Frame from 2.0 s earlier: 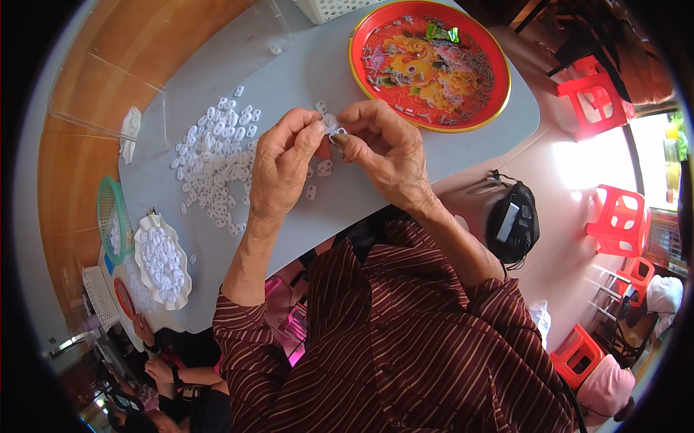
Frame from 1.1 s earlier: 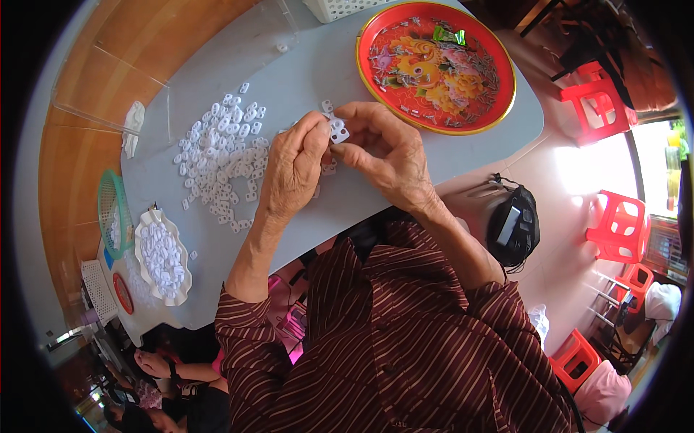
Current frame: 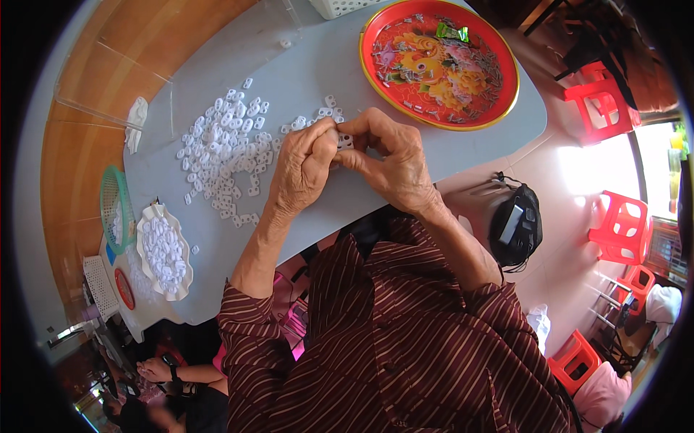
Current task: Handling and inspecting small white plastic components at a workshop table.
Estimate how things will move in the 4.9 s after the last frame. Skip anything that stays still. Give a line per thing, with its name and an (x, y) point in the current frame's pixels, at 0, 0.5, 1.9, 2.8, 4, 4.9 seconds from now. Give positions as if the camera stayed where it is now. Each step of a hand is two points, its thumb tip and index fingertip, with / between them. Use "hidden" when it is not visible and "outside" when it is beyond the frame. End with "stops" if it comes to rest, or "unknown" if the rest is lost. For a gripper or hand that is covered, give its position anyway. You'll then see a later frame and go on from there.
left hand: (330, 131)/(328, 137) (332, 132)/(331, 143) (334, 124)/(335, 125) (343, 132)/(344, 136) (358, 137)/(355, 132) (251, 103)/(252, 101)
right hand: (336, 158)/(348, 134) (339, 154)/(350, 136) (390, 50)/(394, 50) (414, 46)/(421, 45) (404, 51)/(410, 45) (343, 155)/(327, 148)

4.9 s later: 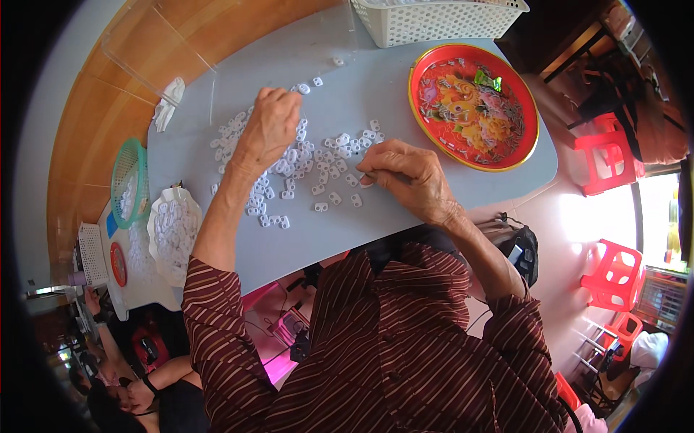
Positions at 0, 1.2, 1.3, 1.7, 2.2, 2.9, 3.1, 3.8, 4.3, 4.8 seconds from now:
white plastic two-hole base: hidden hidden (356, 137) (372, 149) (371, 152) (377, 150) (377, 150) (378, 153) (382, 157) (380, 160)
left hand: (296, 110)/(296, 108) (328, 132)/(324, 130) (344, 139)/(345, 138) (364, 150)/(372, 155) (366, 147)/(374, 151) (375, 149)/(375, 157) (372, 152)/(375, 158) (380, 159)/(379, 161) (381, 160)/(381, 164) (377, 161)/(379, 167)
right hand: (378, 176)/(366, 167) (383, 170)/(374, 163) (380, 169)/(373, 159) (387, 154)/(383, 144) (388, 151)/(385, 136) (388, 153)/(389, 138) (388, 152)/(389, 143) (386, 150)/(391, 151) stops

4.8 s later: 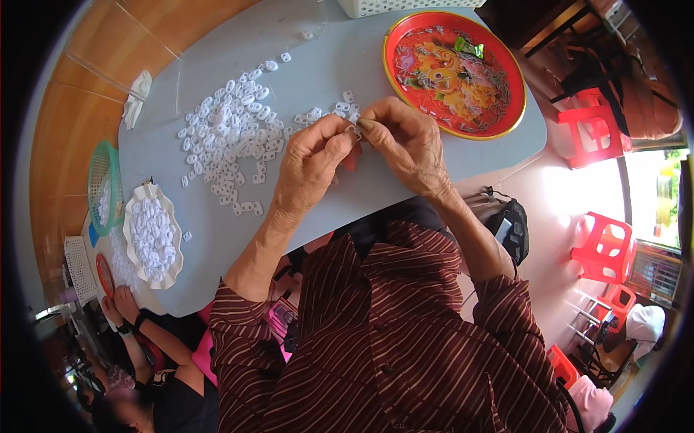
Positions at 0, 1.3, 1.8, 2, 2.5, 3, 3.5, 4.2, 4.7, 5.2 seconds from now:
white plastic two-hole base: (356, 132) (362, 125) (371, 112) (371, 113) (369, 122) (366, 122) (366, 110) (355, 126) (356, 120) (358, 127)
white plastic oval cover: hidden hidden hidden hidden hidden (303, 99) (351, 121) (349, 112) (355, 113) (358, 119)
left hand: (352, 134)/(355, 141) (358, 128)/(362, 132) (361, 122)/(359, 127) (309, 113)/(311, 105) (263, 116)/(265, 105) (297, 102)/(293, 105) (341, 118)/(347, 131) (338, 106)/(336, 123) (348, 112)/(347, 123) (347, 112)/(345, 118)
right hand: (362, 123)/(367, 126) (368, 114)/(374, 121) (377, 110)/(377, 113) (378, 111)/(378, 115) (369, 129)/(372, 128) (368, 131)/(368, 128) (373, 113)/(370, 109) (361, 132)/(362, 104) (361, 127)/(361, 105) (351, 139)/(359, 106)

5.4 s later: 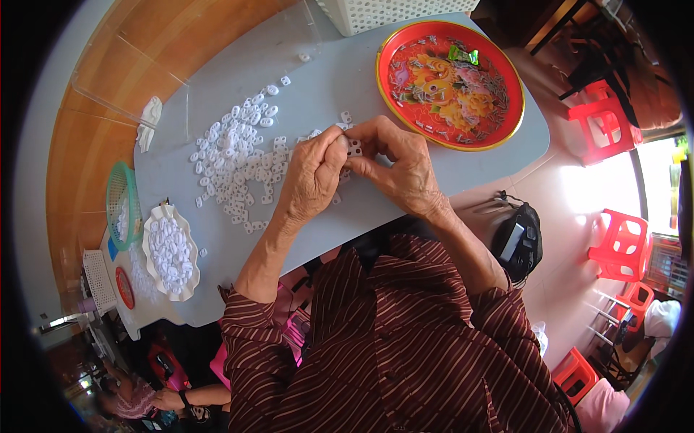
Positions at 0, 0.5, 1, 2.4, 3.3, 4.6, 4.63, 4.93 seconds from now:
left hand: (342, 137)/(341, 141) (343, 145)/(346, 150) (344, 140)/(343, 149) (392, 177)/(389, 171) (347, 148)/(349, 152) (320, 125)/(321, 121) (313, 120)/(315, 117) (324, 110)/(327, 104)
right hand: (346, 164)/(356, 136) (349, 170)/(363, 152) (355, 157)/(358, 143) (299, 116)/(288, 111) (368, 82)/(369, 79) (404, 96)/(403, 87) (396, 110)/(394, 99) (386, 185)/(383, 175)

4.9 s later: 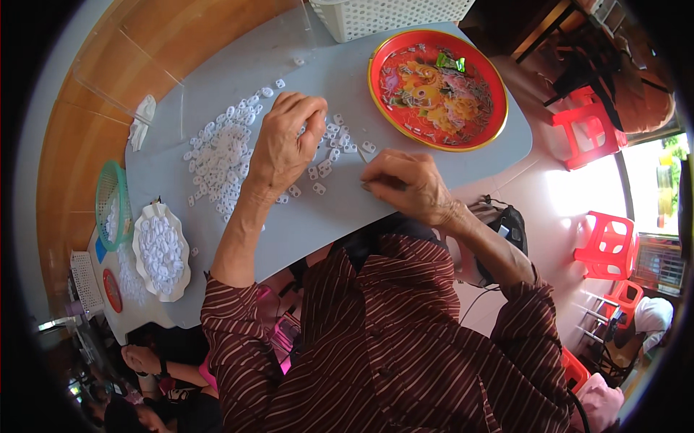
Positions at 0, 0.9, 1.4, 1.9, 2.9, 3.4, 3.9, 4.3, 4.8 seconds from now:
left hand: (316, 112)/(319, 107) (321, 135)/(324, 127) (329, 133)/(328, 128) (329, 132)/(322, 130) (336, 160)/(335, 163) (343, 161)/(341, 162) (344, 161)/(344, 161) (342, 163)/(346, 167) (344, 164)/(341, 165)
right hand: (375, 185)/(372, 175) (373, 186)/(372, 174) (372, 187)/(372, 175) (372, 185)/(372, 174) (360, 156)/(355, 146) stops

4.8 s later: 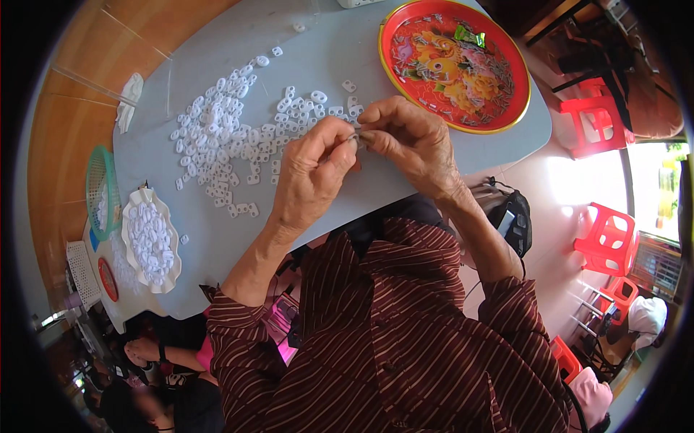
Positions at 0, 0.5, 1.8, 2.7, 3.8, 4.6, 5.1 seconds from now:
white plastic two-hole base: (356, 139) (359, 139) (357, 133) (364, 130) (372, 132) (367, 134) (360, 129)
white plastic oval cover: hidden hidden hidden hidden (299, 102) (361, 123) (360, 124)
left hand: (351, 142)/(347, 142) (359, 146)/(359, 142) (346, 136)/(358, 139) (357, 138)/(360, 148) (291, 105)/(294, 105) (355, 115)/(353, 120) (351, 123)/(351, 127)

